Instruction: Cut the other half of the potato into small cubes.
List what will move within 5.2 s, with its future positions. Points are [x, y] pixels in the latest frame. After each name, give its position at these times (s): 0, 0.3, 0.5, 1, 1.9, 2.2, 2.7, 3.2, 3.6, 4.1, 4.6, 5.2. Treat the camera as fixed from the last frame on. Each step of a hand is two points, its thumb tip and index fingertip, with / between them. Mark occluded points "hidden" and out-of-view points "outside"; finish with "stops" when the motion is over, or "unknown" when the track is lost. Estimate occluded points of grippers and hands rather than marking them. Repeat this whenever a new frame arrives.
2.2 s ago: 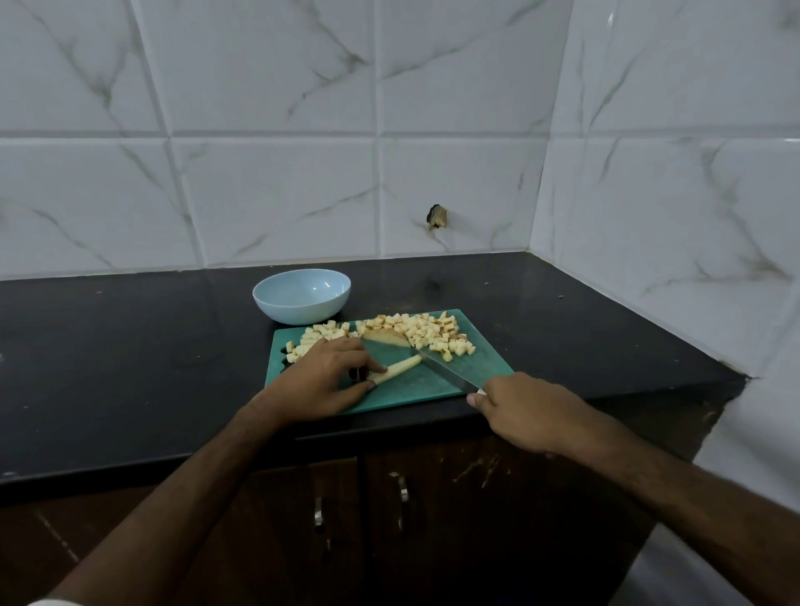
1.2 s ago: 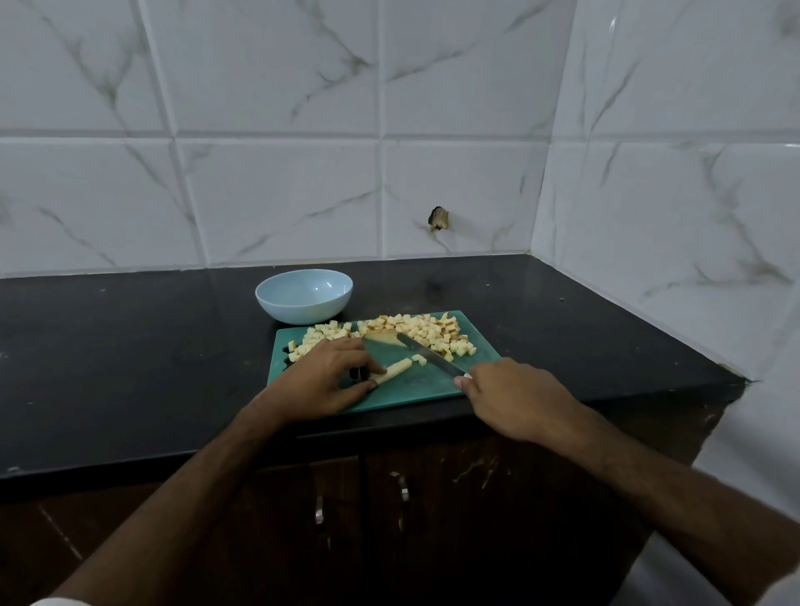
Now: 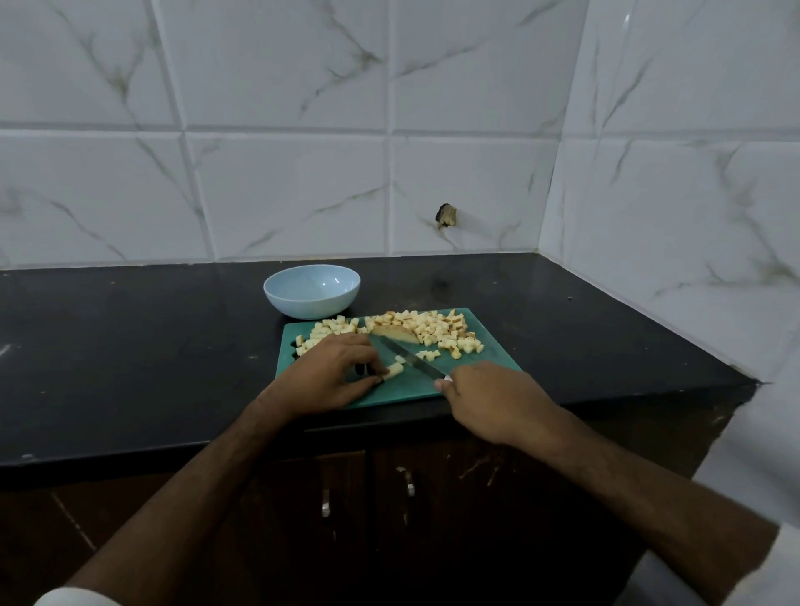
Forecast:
kitchen knife: [426, 367] [422, 382] [421, 365] [416, 383] [404, 380] [466, 302] [497, 287] [497, 288] [495, 288] [495, 288] [455, 310] [419, 356]
bunch of potato cubes: [428, 355] [428, 355] [428, 355] [428, 355] [428, 355] [414, 357] [433, 350] [455, 345] [445, 347] [445, 347] hidden hidden
potato wedge with skin: [395, 334] [395, 334] [395, 334] [395, 334] [395, 334] [395, 334] [398, 333] [402, 332] [404, 332] [404, 339] [386, 362] [388, 362]
left hand: [383, 380]/[383, 379] [382, 379]/[382, 378] [381, 379]/[379, 378] [379, 380]/[379, 377] [382, 380]/[383, 371] [395, 378]/[408, 348] [432, 370]/[436, 343] [458, 352]/[457, 326] [395, 333]/[405, 323] [389, 339]/[394, 336] [370, 366]/[368, 353] [381, 365]/[369, 359]
right hand: [431, 378]/[455, 401] [426, 395]/[449, 420] [429, 383]/[454, 409] [421, 392]/[447, 417] [407, 380]/[429, 405] [476, 317]/[488, 348] [503, 306]/[506, 336] [502, 308]/[506, 337] [502, 307]/[506, 337] [501, 309]/[505, 337] [469, 326]/[484, 354] [429, 362]/[454, 381]

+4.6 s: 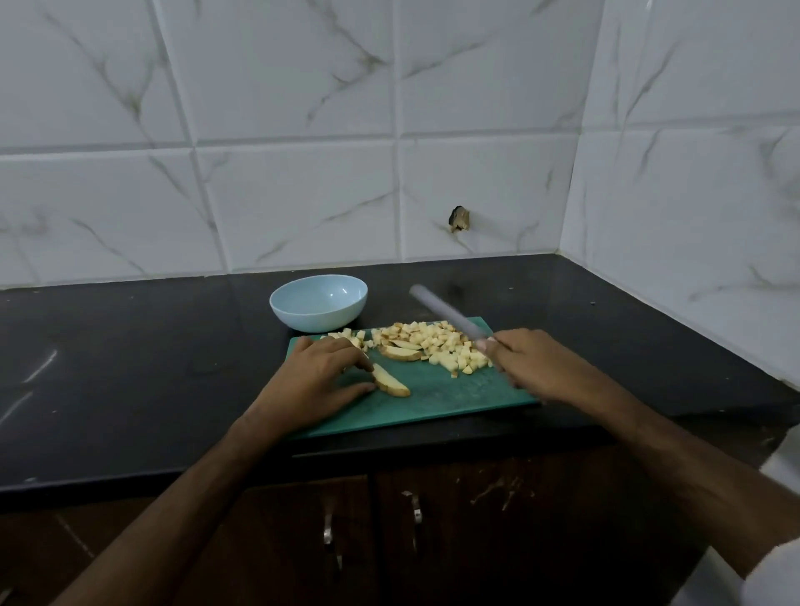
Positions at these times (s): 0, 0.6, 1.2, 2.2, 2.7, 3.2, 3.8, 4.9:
kitchen knife: [462, 324] [423, 375] [413, 392] [429, 371] [432, 397] [428, 388] [427, 380] [421, 402]
left hand: [372, 385]/[371, 370] [385, 384]/[373, 377] [385, 384]/[376, 377] [376, 382]/[377, 372] [377, 389]/[380, 377] [379, 391]/[381, 383] [375, 393]/[379, 386] [376, 393]/[371, 389]
right hand: [477, 341]/[494, 370] [432, 382]/[461, 401] [415, 407]/[440, 423] [440, 378]/[470, 405] [439, 410]/[469, 432] [433, 401]/[462, 427] [434, 390]/[461, 418] [424, 419]/[452, 433]

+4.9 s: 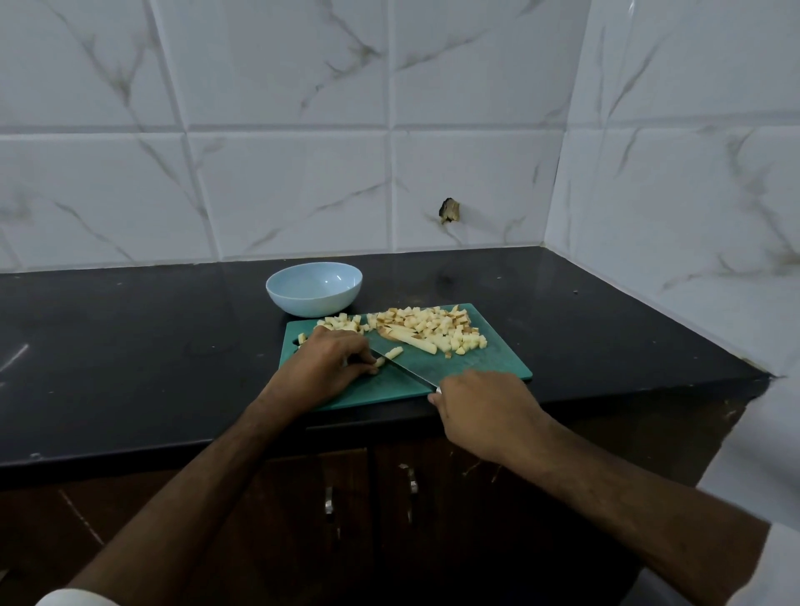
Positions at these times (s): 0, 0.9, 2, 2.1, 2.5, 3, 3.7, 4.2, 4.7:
kitchen knife: [419, 377] [419, 369] [447, 359] [453, 362] [493, 351] [482, 284] [490, 276] [462, 297] [454, 357]
pale potato strip: [418, 342] [418, 342] [418, 342] [418, 342] [418, 342] [420, 342] [413, 345] [402, 351] [398, 354]
left hand: [374, 371]/[369, 368] [377, 371]/[376, 368] [370, 360]/[387, 329] [374, 366]/[396, 343] [388, 361]/[397, 335] [398, 348]/[395, 347] [397, 342]/[396, 333] [382, 359]/[387, 351] [381, 363]/[390, 353]
right hand: [422, 393]/[448, 406] [422, 383]/[446, 401] [457, 365]/[477, 373] [463, 367]/[478, 367] [495, 357]/[516, 361] [487, 303]/[493, 333] [495, 301]/[497, 330] [470, 316]/[481, 345] [464, 364]/[489, 387]

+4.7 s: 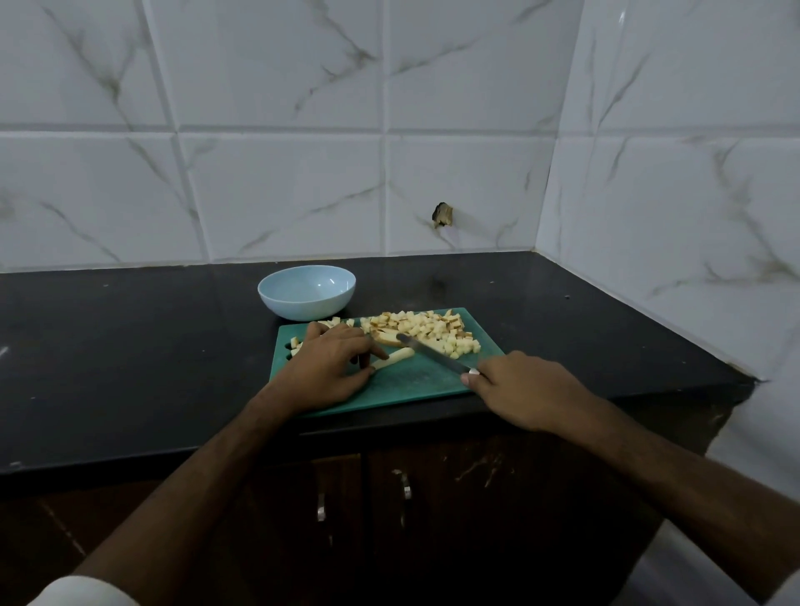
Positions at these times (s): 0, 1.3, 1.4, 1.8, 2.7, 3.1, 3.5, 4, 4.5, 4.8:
kitchen knife: [449, 362] [434, 367] [432, 380] [433, 348] [420, 361] [413, 368] [409, 379] [402, 383] [459, 312] [472, 295]
pale potato strip: [392, 359] [388, 360] [382, 361] [383, 359] [376, 363] [372, 366] [368, 368] [366, 369] hidden hidden
left hand: [375, 367]/[384, 357] [376, 369]/[381, 361] [376, 369]/[380, 363] [374, 368]/[375, 357] [361, 368]/[368, 367] [349, 363]/[364, 368] [349, 364]/[363, 372] [355, 362]/[363, 373] [370, 363]/[384, 345] [381, 356]/[394, 343]
right hand: [458, 369]/[483, 392] [441, 379]/[465, 403] [438, 392]/[463, 416] [441, 358]/[462, 384] [427, 375]/[454, 399] [419, 380]/[444, 403] [416, 385]/[442, 407] [407, 396]/[434, 417] [468, 329]/[486, 357] [477, 313]/[490, 344]

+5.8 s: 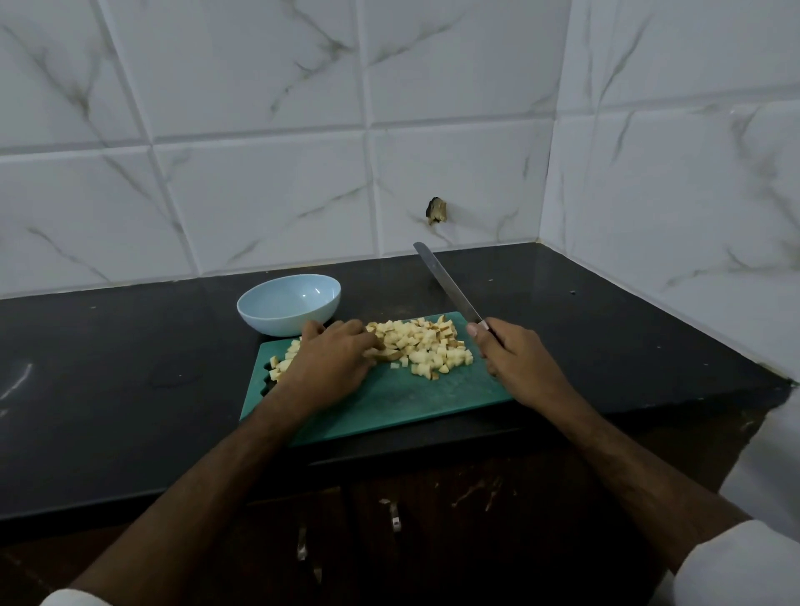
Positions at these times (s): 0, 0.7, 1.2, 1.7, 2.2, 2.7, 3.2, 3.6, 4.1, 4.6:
kitchen knife: [462, 302] [461, 304] [434, 339] [447, 400] [440, 370] [395, 382] [389, 384] [391, 400] [383, 404] [414, 368]
potato wedge with skin: [382, 355] [370, 384] [370, 385] [353, 387] [358, 384] [371, 384] [371, 387] [368, 386] stops
thin potato strip with skin: hidden hidden hidden hidden hidden hidden hidden hidden [372, 384] [397, 373]
left hand: [378, 356]/[384, 344] [366, 387]/[371, 372] [402, 393]/[389, 371] [353, 391]/[355, 378] [340, 386]/[352, 374] [357, 390]/[352, 382] [358, 389]/[350, 383] [361, 390]/[349, 385] [360, 393]/[349, 388] [354, 382]/[357, 376]
right hand: [470, 323]/[482, 356] [468, 325]/[482, 357] [444, 355]/[472, 383] [463, 406]/[501, 432] [452, 381]/[486, 404] [402, 387]/[434, 395] [393, 389]/[427, 393] [395, 416]/[424, 425] [390, 421]/[409, 417] [421, 377]/[452, 398]

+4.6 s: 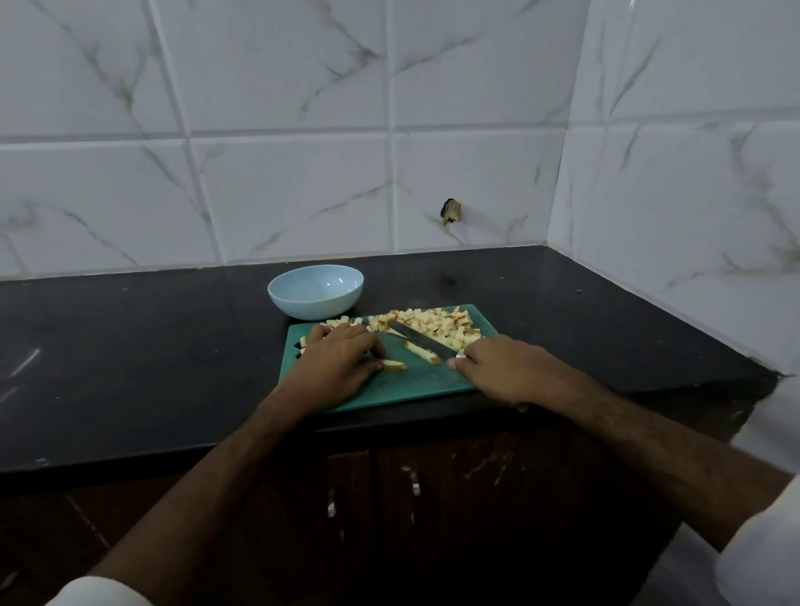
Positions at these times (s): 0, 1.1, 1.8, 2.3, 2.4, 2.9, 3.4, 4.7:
kitchen knife: [439, 347] [432, 362] [426, 383] [425, 382] [423, 383] [424, 368] [424, 380] [483, 301]
left hand: [381, 360]/[383, 355] [378, 367]/[381, 364] [377, 367]/[374, 367] [375, 366]/[379, 364] [375, 368]/[380, 365] [375, 368]/[367, 350] [374, 366]/[366, 350] [407, 357]/[398, 350]
right hand: [445, 355]/[472, 376] [437, 377]/[468, 399] [429, 394]/[458, 418] [427, 394]/[457, 419] [427, 396]/[455, 419] [428, 381]/[456, 405] [429, 390]/[462, 409] [487, 323]/[501, 354]

